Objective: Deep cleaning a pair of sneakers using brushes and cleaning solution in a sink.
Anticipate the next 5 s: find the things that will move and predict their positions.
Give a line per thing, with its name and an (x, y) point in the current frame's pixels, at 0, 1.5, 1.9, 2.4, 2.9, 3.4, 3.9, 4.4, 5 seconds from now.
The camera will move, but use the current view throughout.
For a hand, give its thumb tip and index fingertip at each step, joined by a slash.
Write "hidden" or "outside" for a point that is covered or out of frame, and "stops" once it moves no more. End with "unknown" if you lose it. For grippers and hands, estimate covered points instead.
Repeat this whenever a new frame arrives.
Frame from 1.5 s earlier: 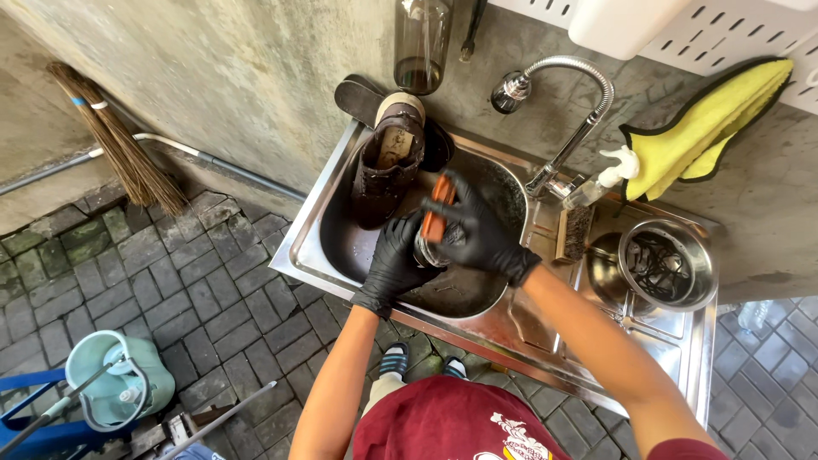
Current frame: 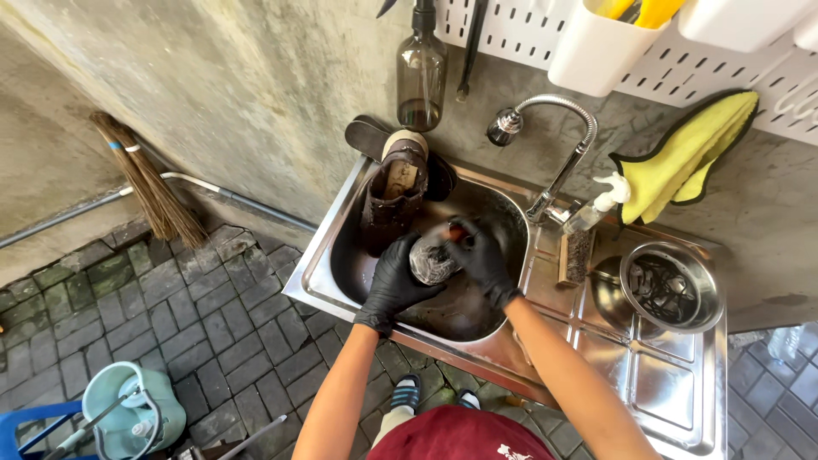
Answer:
orange wooden scrub brush: (454, 233) (466, 226) (456, 240) (454, 243) (460, 248) (459, 251) (467, 243) (445, 256) (446, 250)
right hand: (441, 241)/(447, 222) (451, 226)/(464, 214) (443, 246)/(449, 231) (436, 250)/(444, 233) (444, 250)/(450, 236) (441, 255)/(448, 235) (448, 242)/(459, 231) (423, 264)/(436, 244) (432, 260)/(438, 242)

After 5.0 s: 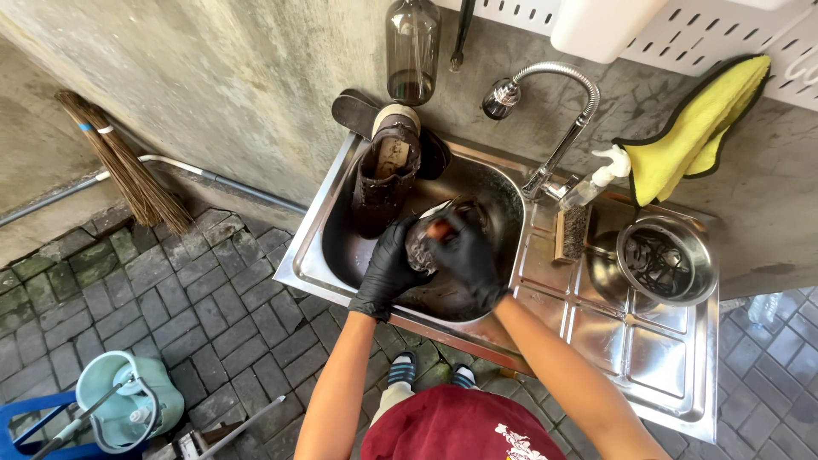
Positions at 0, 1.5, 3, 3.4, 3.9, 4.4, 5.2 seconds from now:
orange wooden scrub brush: (440, 230) (451, 217) (478, 224) (450, 240) (478, 211) (466, 220) (511, 213)
left hand: (435, 272)/(419, 220) (433, 284)/(433, 225) (431, 273)/(409, 224) (432, 269)/(409, 221) (428, 264)/(402, 219) (433, 270)/(411, 218) (436, 269)/(418, 220)
right hand: (425, 241)/(431, 222) (445, 229)/(444, 203) (459, 235)/(475, 207) (435, 255)/(443, 226) (454, 218)/(470, 191) (441, 234)/(455, 202) (499, 209)/(512, 187)

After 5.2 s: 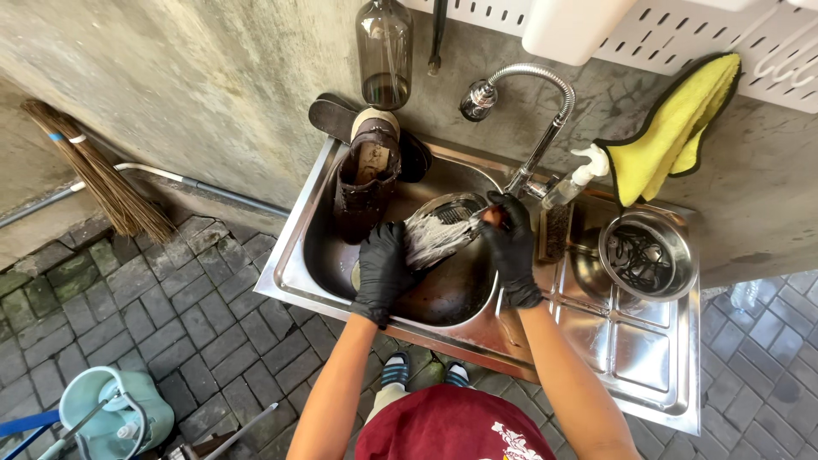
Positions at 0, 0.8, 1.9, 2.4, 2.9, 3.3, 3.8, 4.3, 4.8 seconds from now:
orange wooden scrub brush: (493, 216) (468, 240) (453, 236) (499, 211) (445, 252) (464, 236) (484, 221) (443, 242) (467, 209)
left hand: (421, 273)/(402, 224) (430, 271)/(403, 226) (428, 265)/(404, 232) (438, 282)/(409, 221) (442, 289)/(423, 223) (434, 289)/(417, 225) (418, 287)/(405, 218) (416, 292)/(408, 220) (418, 292)/(413, 220)
right hand: (482, 212)/(493, 190) (448, 261)/(457, 224) (435, 259)/(443, 230) (472, 226)/(488, 199) (429, 279)/(432, 246) (443, 257)/(450, 224) (454, 238)/(467, 206) (426, 261)/(428, 229) (442, 220)/(456, 196)

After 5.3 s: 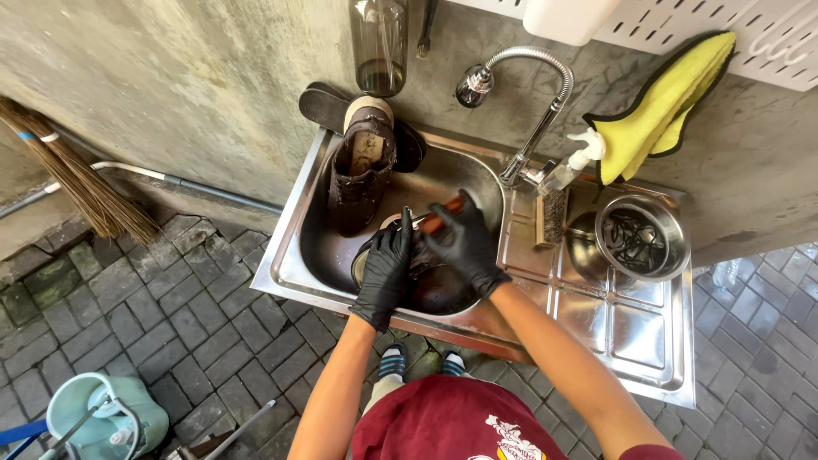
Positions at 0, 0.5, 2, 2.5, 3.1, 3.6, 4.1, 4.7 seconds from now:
orange wooden scrub brush: (442, 215) (461, 191) (440, 225) (455, 207) (454, 225) (452, 222) (460, 215) (453, 190)
left hand: (408, 278)/(405, 212) (414, 278)/(397, 210) (413, 265)/(385, 205) (412, 270)/(387, 208) (410, 275)/(390, 205) (414, 272)/(381, 206) stops
right hand: (426, 237)/(431, 206) (438, 202)/(453, 175) (417, 247)/(428, 218) (432, 222)/(446, 187) (431, 245)/(441, 209) (428, 239)/(441, 203) (434, 231)/(450, 196) (434, 211)/(442, 179)

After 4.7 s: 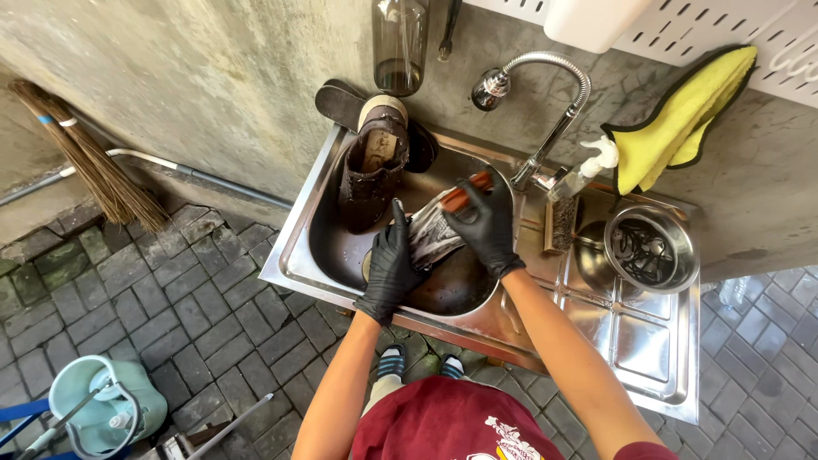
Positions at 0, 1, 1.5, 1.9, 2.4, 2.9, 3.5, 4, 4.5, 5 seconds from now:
orange wooden scrub brush: (465, 192) (491, 195) (488, 201) (483, 205) (477, 222) (464, 236) (497, 207) (468, 206) (486, 189) (461, 195)
dark brown sneaker: (424, 235) (428, 231) (426, 228) (424, 223) (425, 221) (427, 217) (427, 220) (425, 228) (427, 231) (419, 229)
left hand: (428, 271)/(394, 205) (433, 261)/(408, 212) (429, 262)/(405, 209) (425, 259)/(401, 210) (420, 256)/(394, 207) (429, 255)/(396, 198) (427, 259)/(400, 205) (427, 258)/(409, 208) (425, 258)/(417, 207) (419, 254)/(414, 206)
right hand: (445, 212)/(456, 181) (467, 204)/(492, 178) (464, 218)/(482, 183) (454, 227)/(472, 191) (462, 252)/(469, 212) (451, 266)/(455, 225) (471, 229)/(494, 195) (439, 225)/(460, 186) (460, 197)/(486, 174) (436, 212)/(457, 178)

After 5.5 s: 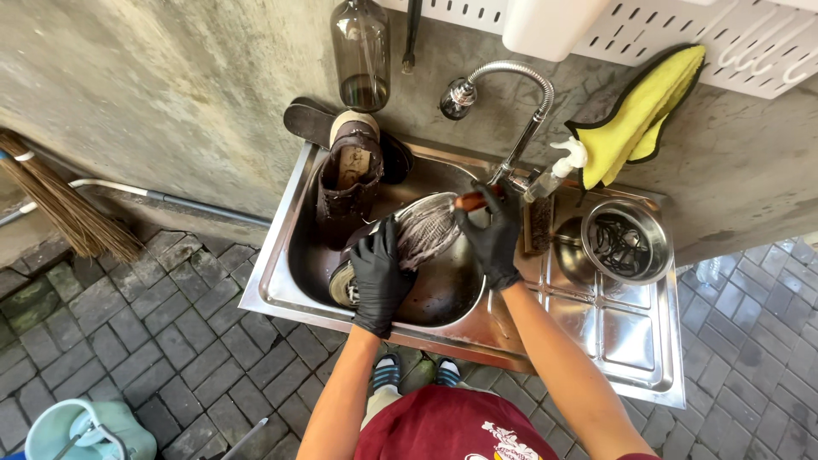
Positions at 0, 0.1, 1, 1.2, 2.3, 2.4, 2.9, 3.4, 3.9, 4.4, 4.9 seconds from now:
orange wooden scrub brush: (478, 199) (440, 236) (475, 220) (468, 233) (435, 232) (448, 223) (471, 210) (431, 228) (473, 212) (440, 245) (478, 212)
left hand: (410, 268)/(389, 220) (411, 270)/(389, 220) (420, 279)/(396, 223) (418, 277)/(396, 221) (428, 273)/(409, 225) (425, 275)/(408, 227) (421, 276)/(409, 227) (417, 271)/(400, 224) (420, 274)/(396, 222) (416, 275)/(394, 223) (421, 268)/(391, 220)
right hand: (457, 203)/(473, 180) (427, 254)/(441, 215) (454, 247)/(465, 208) (447, 265)/(458, 222) (413, 258)/(427, 217) (426, 243)/(441, 206) (445, 216)/(468, 193) (407, 247)/(427, 214) (448, 229)/(469, 198) (426, 271)/(431, 233) (456, 231)/(474, 199)

